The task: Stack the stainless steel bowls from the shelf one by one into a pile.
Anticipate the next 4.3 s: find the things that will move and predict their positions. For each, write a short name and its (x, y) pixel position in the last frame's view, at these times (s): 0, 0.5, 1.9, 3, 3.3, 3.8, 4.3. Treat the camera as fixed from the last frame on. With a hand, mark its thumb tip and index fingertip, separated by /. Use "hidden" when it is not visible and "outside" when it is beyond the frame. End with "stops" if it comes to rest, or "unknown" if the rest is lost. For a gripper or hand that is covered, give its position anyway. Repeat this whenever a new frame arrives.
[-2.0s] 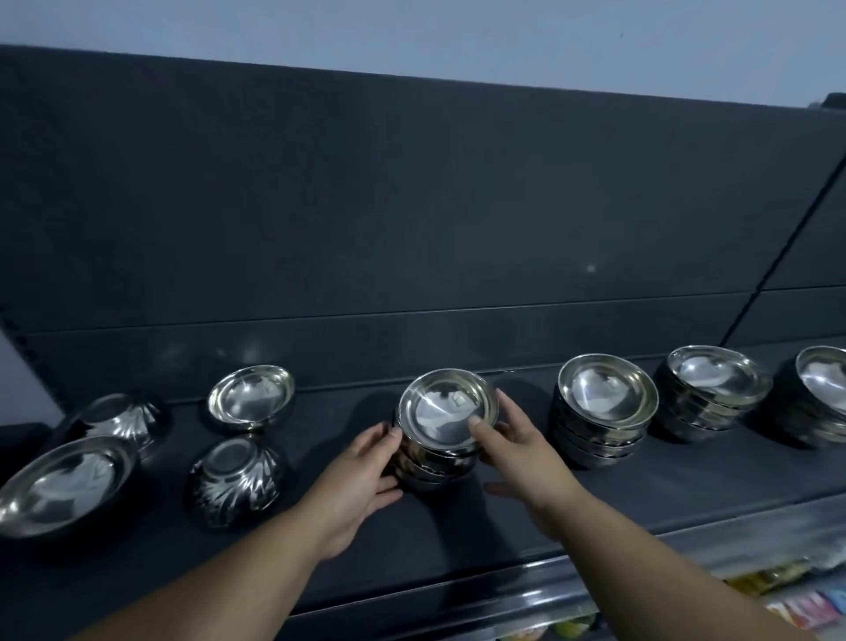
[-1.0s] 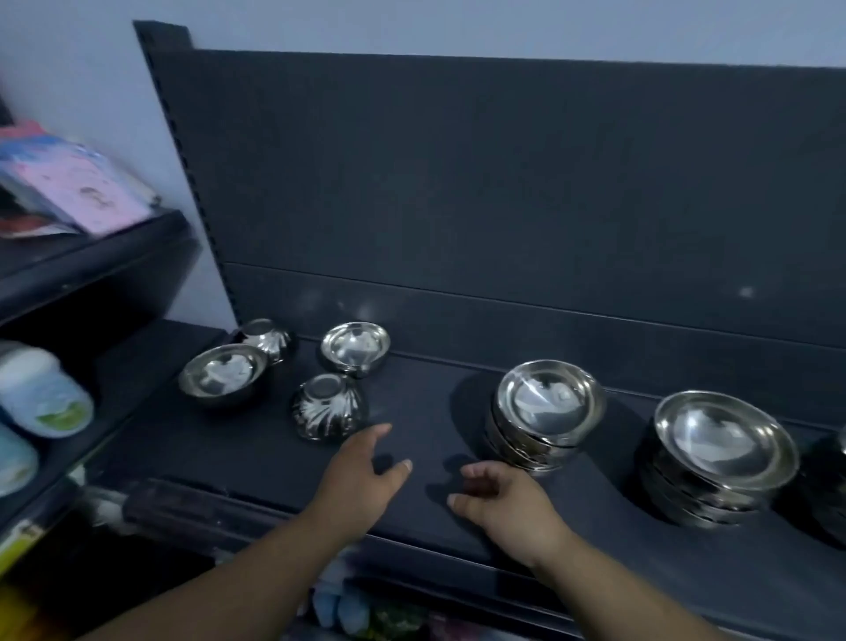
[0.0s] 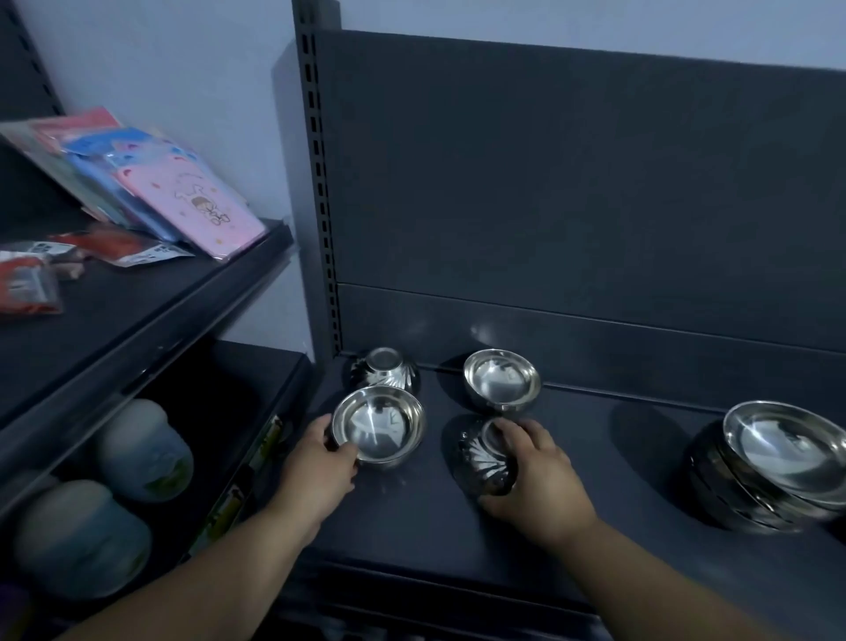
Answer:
stainless steel bowl: (378, 426) (452, 445) (488, 478) stops
stainless steel bowl: (492, 455) (571, 409) (480, 449) stops
stainless steel bowl: (501, 379) (501, 379) (501, 375) (527, 343) (518, 365) (509, 384) (509, 410)
stainless steel bowl: (383, 370) (383, 370) (383, 370) (396, 394) (388, 388) (424, 375) (403, 399)
left hand: (356, 441)/(346, 414) (427, 456)/(414, 420) (444, 435)/(433, 404) (409, 426)/(389, 365) (415, 406)/(370, 363) (436, 371)/(430, 376) (372, 394)/(384, 398)
right hand: (478, 497)/(496, 414) (637, 384)/(549, 418) (525, 382)/(524, 396) (557, 355)/(548, 361) (552, 369)/(546, 372) (551, 376)/(544, 380) (550, 384)/(542, 387)

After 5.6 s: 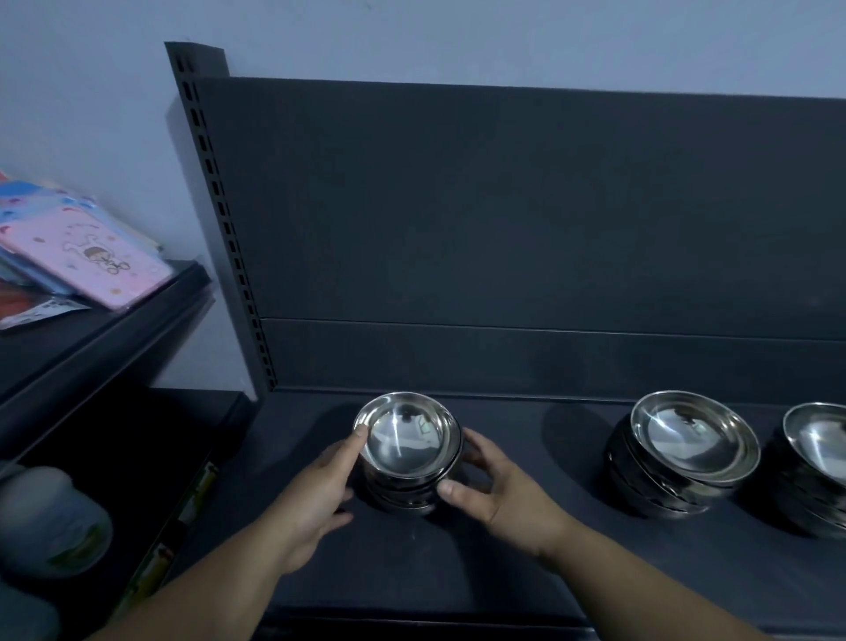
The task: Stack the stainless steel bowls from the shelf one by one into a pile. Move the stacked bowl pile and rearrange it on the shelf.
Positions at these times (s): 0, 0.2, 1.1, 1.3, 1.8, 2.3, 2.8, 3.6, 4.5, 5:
stainless steel bowl: (408, 440) (406, 439) (506, 502) (714, 596) hidden hidden outside outside outside outside
left hand: (367, 424)/(366, 428) (374, 438)/(383, 437) (483, 559)/(463, 462) outside/(634, 532) unknown
right hand: (433, 495)/(454, 429) (417, 499)/(446, 421) (524, 587)/(541, 487) outside/(718, 563) unknown

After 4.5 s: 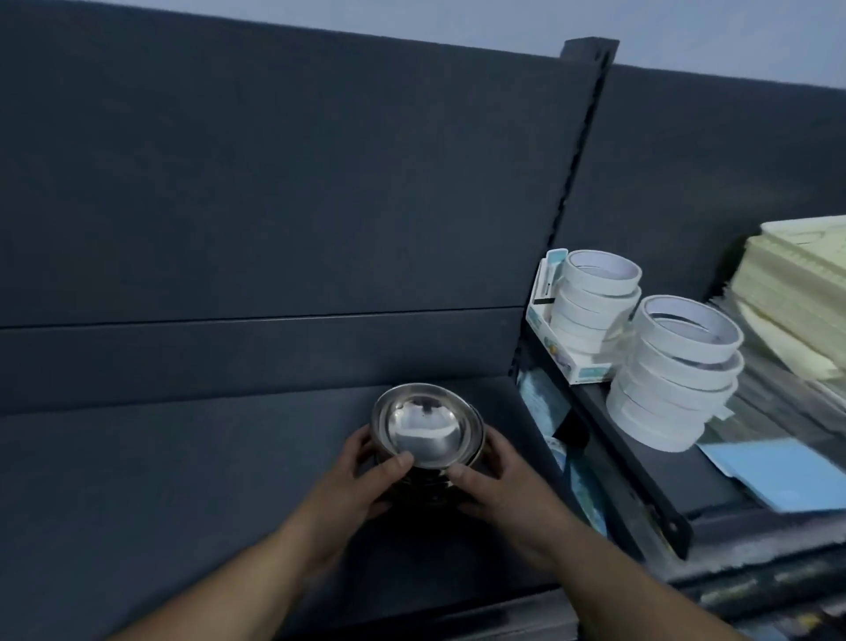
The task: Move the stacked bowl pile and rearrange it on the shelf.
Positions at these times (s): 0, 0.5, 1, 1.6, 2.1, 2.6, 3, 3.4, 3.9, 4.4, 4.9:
stainless steel bowl: (427, 430) (405, 432) stops
stack of steel bowls: outside outside outside outside outside outside outside outside outside outside (190, 529)
left hand: (422, 466)/(401, 425) (411, 508)/(380, 441) (352, 543)/(302, 486) outside unknown
right hand: (443, 478)/(456, 420) (422, 510)/(430, 418) (429, 542)/(447, 504) outside outside outside outside outside outside outside (205, 560)/(255, 504)

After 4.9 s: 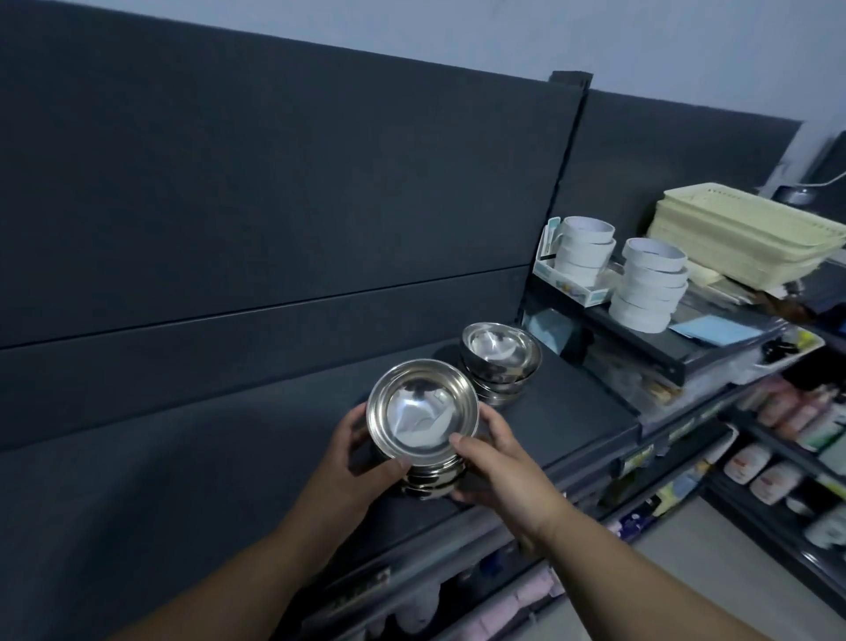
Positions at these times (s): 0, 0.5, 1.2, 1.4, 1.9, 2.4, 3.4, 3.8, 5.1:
stack of steel bowls: (423, 424) (387, 387) (393, 382) stops
left hand: (414, 466)/(384, 402) (386, 420)/(347, 374) (379, 468)/(327, 452) (306, 575)/(238, 561) unknown
right hand: (449, 435)/(460, 398) (409, 401)/(410, 368) (426, 475)/(426, 456) (396, 532)/(385, 499) outside unknown

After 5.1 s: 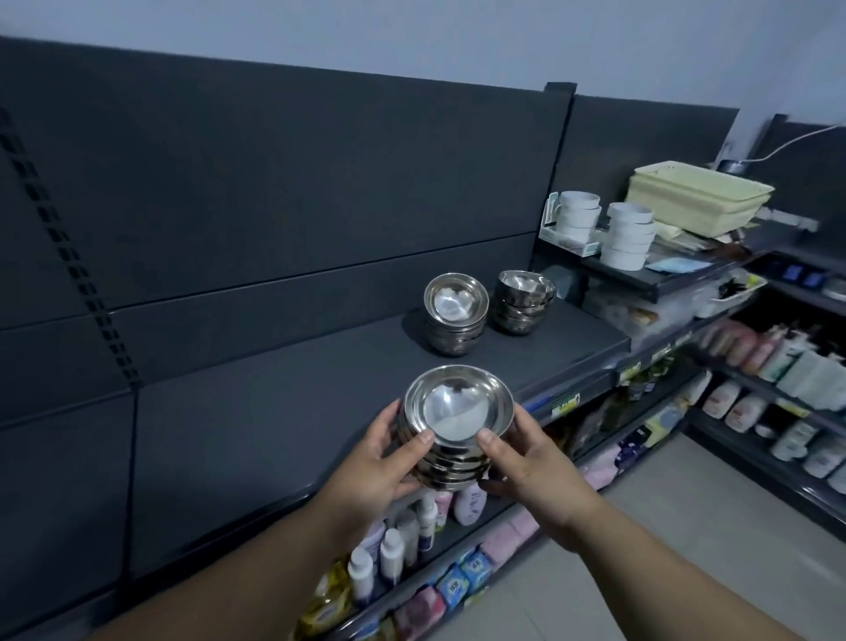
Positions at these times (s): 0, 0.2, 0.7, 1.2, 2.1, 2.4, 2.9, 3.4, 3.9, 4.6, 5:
stack of steel bowls: (455, 423) (442, 381) (385, 332) (376, 328) hidden hidden hidden hidden hidden (381, 328) (381, 328)
left hand: (433, 437)/(415, 396) (419, 391)/(400, 361) (375, 335)/(354, 321) (366, 342)/(343, 335) outside unknown
right hand: (475, 435)/(478, 396) (457, 386)/(462, 356) (390, 351)/(399, 315) (393, 375)/(401, 348) outside outside outside outside outside outside outside/(65, 612)

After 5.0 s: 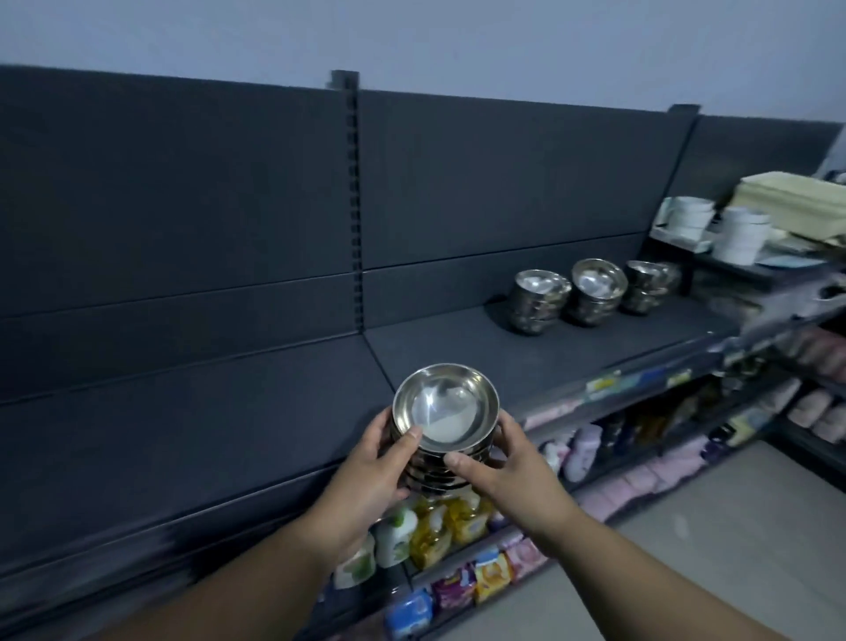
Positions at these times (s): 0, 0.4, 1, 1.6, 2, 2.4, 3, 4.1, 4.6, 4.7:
stack of steel bowls: (446, 426) (606, 427) (506, 316) (471, 299) (471, 301) (471, 301) hidden hidden hidden hidden
left hand: (426, 426)/(405, 399) (593, 422)/(557, 399) (495, 308)/(482, 300) (460, 301)/(455, 294) (463, 319)/(438, 322) (433, 416)/(401, 410) outside outside outside outside
right hand: (444, 459)/(469, 405) (619, 456)/(630, 412) (506, 333)/(519, 307) (478, 329)/(487, 299) (488, 355)/(486, 332) (469, 391)/(453, 378) outside outside outside outside

